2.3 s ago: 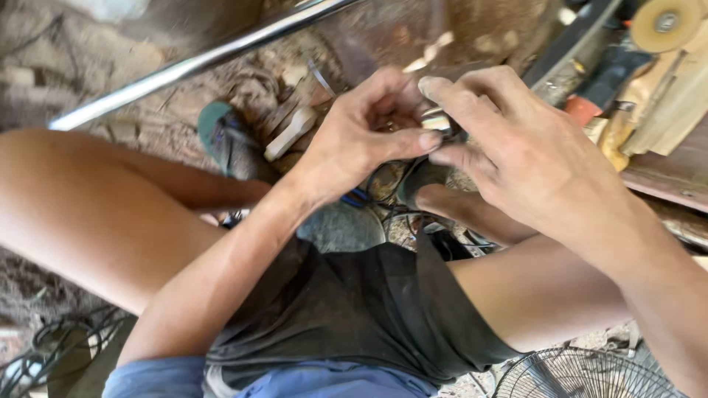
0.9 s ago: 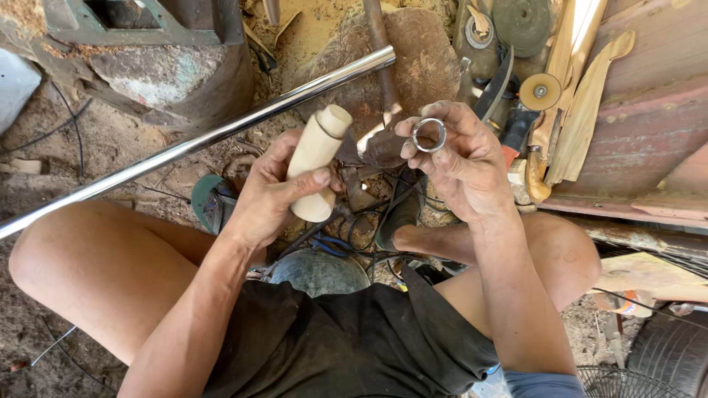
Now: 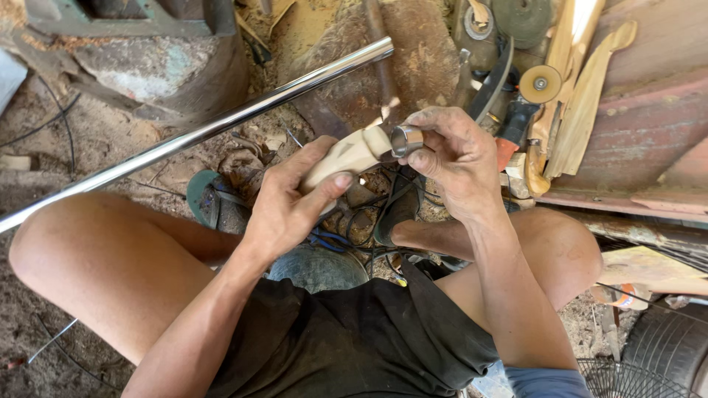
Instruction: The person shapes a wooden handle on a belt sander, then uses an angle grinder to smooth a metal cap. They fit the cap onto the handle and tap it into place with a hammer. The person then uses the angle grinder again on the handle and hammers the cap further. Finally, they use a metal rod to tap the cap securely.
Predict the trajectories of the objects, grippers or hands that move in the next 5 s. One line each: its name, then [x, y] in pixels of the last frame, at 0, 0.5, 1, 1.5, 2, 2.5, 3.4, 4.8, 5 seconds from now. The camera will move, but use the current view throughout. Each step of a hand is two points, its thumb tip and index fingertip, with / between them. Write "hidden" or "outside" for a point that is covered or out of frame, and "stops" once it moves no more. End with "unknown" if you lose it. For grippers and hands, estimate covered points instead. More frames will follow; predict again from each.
pale wooden handle: [341, 161] [341, 171] [341, 179] [344, 188] [346, 174] [346, 180] [344, 193] [361, 166] [356, 169]
shiny metal ring cap: [407, 139] [394, 150] [388, 146] [395, 155] [397, 151] [386, 139] [395, 153] [413, 145] [400, 149]
left hand: [346, 183]/[339, 143] [352, 192]/[337, 148] [344, 182]/[349, 158] [350, 187]/[359, 171] [355, 198]/[342, 156] [343, 179]/[354, 163] [344, 179]/[359, 181] [367, 192]/[350, 148] [364, 193]/[347, 153]
right hand: [415, 160]/[416, 123] [397, 167]/[394, 135] [391, 180]/[396, 121] [401, 169]/[400, 141] [401, 158]/[398, 159] [397, 183]/[395, 114] [398, 166]/[392, 135] [420, 158]/[409, 128] [408, 162]/[400, 135]

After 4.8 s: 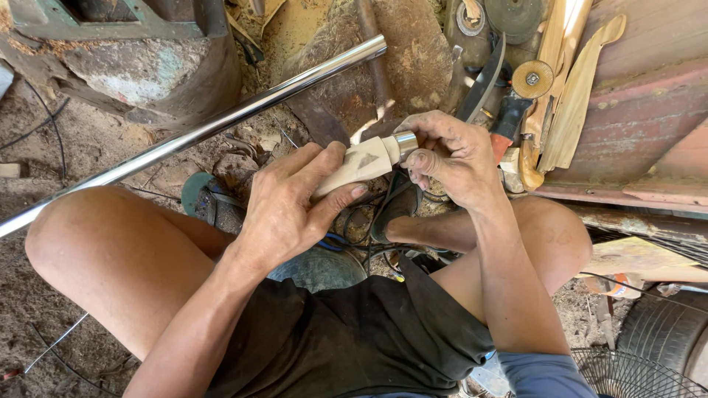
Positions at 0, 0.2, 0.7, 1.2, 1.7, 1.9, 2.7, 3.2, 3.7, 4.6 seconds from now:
pale wooden handle: [354, 167] [349, 170] [354, 174] [340, 167] [322, 174] [331, 164] [337, 163] [345, 180] [336, 182] [376, 125]
shiny metal ring cap: [406, 145] [394, 149] [379, 125] [332, 120] [320, 146] [332, 136] [352, 151] [358, 170] [348, 173] [383, 101]
dark metal hammer: hidden hidden hidden hidden [342, 203] [357, 198] [418, 178] [418, 172] [394, 182] [516, 168]
left hand: [361, 192]/[343, 149] [359, 194]/[340, 154] [351, 162]/[365, 152] [348, 167]/[337, 143] [340, 172]/[332, 155] [352, 168]/[339, 153] [354, 167]/[343, 151] [360, 188]/[355, 172] [358, 182]/[350, 165] [405, 140]/[371, 71]
right hand: [413, 158]/[402, 128] [401, 161]/[393, 136] [444, 98]/[417, 86] [433, 147]/[437, 138] [350, 199]/[352, 202] [316, 212]/[318, 220] [405, 205]/[412, 202] [403, 212]/[407, 202] [403, 218]/[404, 203] [459, 192]/[467, 168]

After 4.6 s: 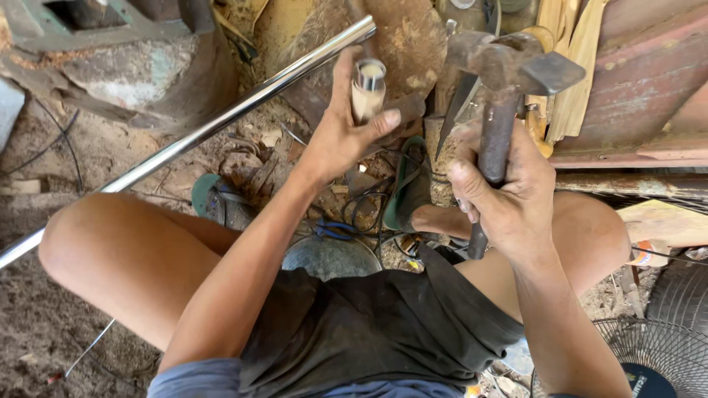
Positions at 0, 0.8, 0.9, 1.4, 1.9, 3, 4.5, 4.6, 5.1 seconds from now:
pale wooden handle: [366, 102] [359, 84] [355, 87] [361, 88] [362, 95] [373, 98] [367, 114] stops
shiny metal ring cap: [371, 75] [364, 69] [360, 73] [372, 75] hidden [382, 30] [370, 48] [372, 49] [368, 40]
dark metal hammer: [499, 116] [409, 74] [382, 82] [418, 63] [392, 100] [454, 133] [425, 121] [411, 109] [389, 127]
left hand: [397, 114]/[355, 45] [372, 104]/[362, 66] [374, 102]/[363, 61] [379, 104]/[370, 68] [379, 107]/[371, 71] [355, 74]/[375, 56] [381, 88]/[386, 72] [383, 91]/[387, 68] [392, 87]/[378, 65]
right hand: [454, 162]/[462, 136] [393, 93]/[410, 100] [378, 101]/[400, 109] [407, 102]/[422, 110] [394, 109]/[414, 113] [447, 113]/[437, 141] [406, 128]/[413, 122] [398, 121]/[408, 111] [374, 130]/[396, 113]

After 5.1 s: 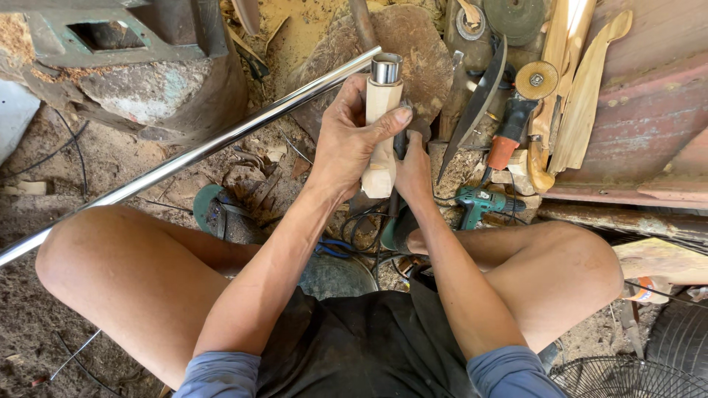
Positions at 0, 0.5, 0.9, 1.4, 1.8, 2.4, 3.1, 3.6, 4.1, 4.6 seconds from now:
pale wooden handle: [381, 135] [384, 136] [405, 119] [412, 119] [418, 123] [414, 126] [380, 114] [376, 107] [375, 119] [363, 117]
shiny metal ring cap: [386, 70] [391, 73] [430, 84] [424, 83] [433, 78] [423, 85] [385, 102] [386, 100] [385, 111] [359, 71]
dark metal hammer: [399, 149] [401, 151] [486, 117] [509, 137] [510, 160] [467, 167] [457, 115] [404, 96] [442, 122] [435, 165]
left hand: [406, 115]/[394, 93] [406, 121]/[395, 83] [424, 134]/[402, 83] [433, 135]/[401, 85] [450, 142]/[408, 87] [444, 144]/[403, 89] [404, 121]/[394, 103] [409, 122]/[403, 103] [408, 119]/[398, 95] [386, 120]/[376, 90]
right hand: [384, 149]/[406, 134] [386, 146]/[406, 137] [483, 99]/[445, 102] [480, 106]/[438, 113] [477, 110]/[437, 118] [436, 127]/[432, 131] [453, 142]/[455, 145] [418, 119]/[441, 112] [426, 131]/[444, 131] [432, 143]/[426, 158]

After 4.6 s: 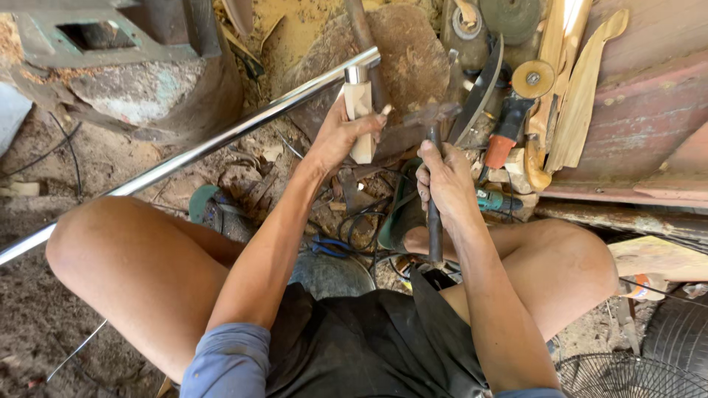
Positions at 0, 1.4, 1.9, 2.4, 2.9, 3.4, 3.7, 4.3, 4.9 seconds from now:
pale wooden handle: [361, 119] [385, 137] [398, 140] [387, 141] [386, 170] [392, 206] [354, 183] [360, 143] [364, 140]
shiny metal ring cap: [356, 74] [380, 80] [403, 91] [393, 90] [400, 133] [415, 189] [387, 150] [390, 139] hidden
dark metal hammer: [434, 158] [350, 218] [355, 206] stops
black and orange angle grinder: [514, 116] [514, 116] [514, 116] [521, 110] [525, 116] [477, 142] [465, 149] [427, 187] [426, 186]
left hand: [383, 122]/[373, 93] [399, 114]/[385, 93] [395, 118]/[397, 104] [376, 102]/[402, 108] [418, 180]/[410, 146] [417, 225]/[409, 192] [372, 178]/[364, 151] [373, 148]/[371, 134] [369, 150]/[370, 130]
right hand: [428, 145]/[422, 160] [343, 237]/[349, 221] [524, 128]/[545, 131] [504, 114]/[511, 112] [534, 118]/[513, 119] [472, 133]/[460, 131] [446, 158]/[450, 152] [408, 205]/[425, 182] [409, 206]/[425, 184]

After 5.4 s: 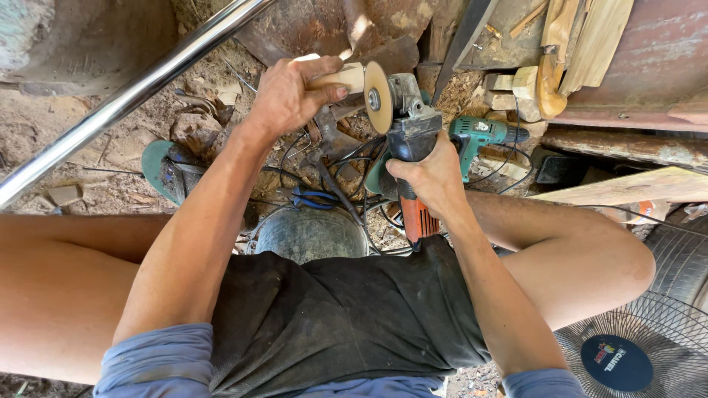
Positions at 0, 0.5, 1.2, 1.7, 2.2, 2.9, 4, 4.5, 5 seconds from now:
pale wooden handle: [335, 81] [334, 80] [325, 70] [328, 72] [328, 77] [321, 69] [308, 70] stops
black and orange angle grinder: [412, 144] [413, 134] [409, 135] [409, 134] [412, 118] [406, 137] [409, 129] [402, 135] [404, 126]
left hand: [343, 93]/[345, 70] [342, 95]/[345, 76] [331, 80]/[331, 66] [333, 85]/[339, 72] [338, 94]/[336, 76] [332, 87]/[331, 71] [309, 92]/[339, 59] [318, 86]/[338, 62] [315, 87]/[338, 66]
right hand: [391, 165]/[412, 132] [390, 155]/[406, 124] [387, 157]/[409, 123] [387, 157]/[400, 127] [388, 140]/[400, 112] [386, 159]/[402, 124] [389, 154]/[402, 124] [385, 159]/[400, 128] [384, 148]/[396, 119]

